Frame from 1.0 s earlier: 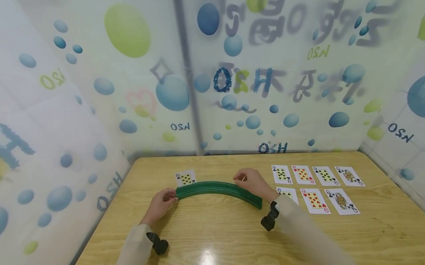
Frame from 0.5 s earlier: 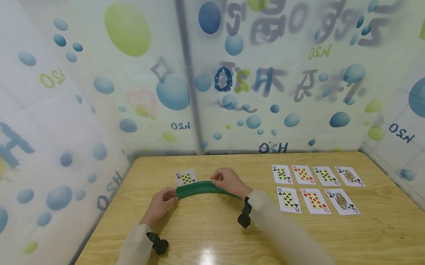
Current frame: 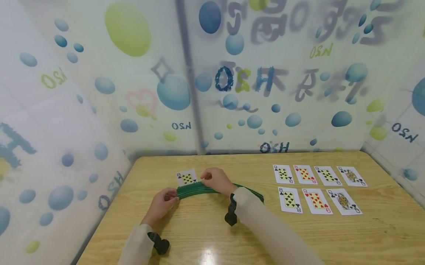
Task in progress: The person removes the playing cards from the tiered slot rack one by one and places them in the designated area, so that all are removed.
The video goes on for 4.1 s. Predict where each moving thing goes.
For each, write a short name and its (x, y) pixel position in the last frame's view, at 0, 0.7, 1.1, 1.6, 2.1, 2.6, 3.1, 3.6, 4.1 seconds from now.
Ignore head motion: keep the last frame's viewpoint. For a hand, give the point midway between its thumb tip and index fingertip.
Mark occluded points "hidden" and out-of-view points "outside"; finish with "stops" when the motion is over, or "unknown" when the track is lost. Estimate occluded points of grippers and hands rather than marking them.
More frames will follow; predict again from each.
eight of spades playing card: (188, 179) (188, 178) (188, 178) (190, 176) (196, 171) (211, 164) (231, 159) (253, 157) (277, 156)
right hand: (198, 180) (194, 182) (194, 182) (197, 179) (203, 176) (218, 171) (238, 166) (261, 163) (285, 161)

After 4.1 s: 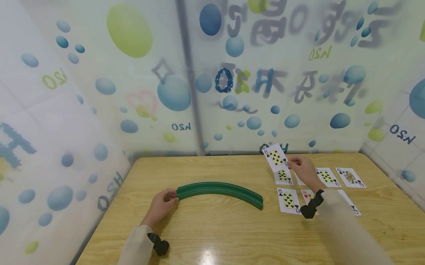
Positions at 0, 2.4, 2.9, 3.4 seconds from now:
eight of spades playing card: (276, 158) hidden (368, 203) (368, 203)

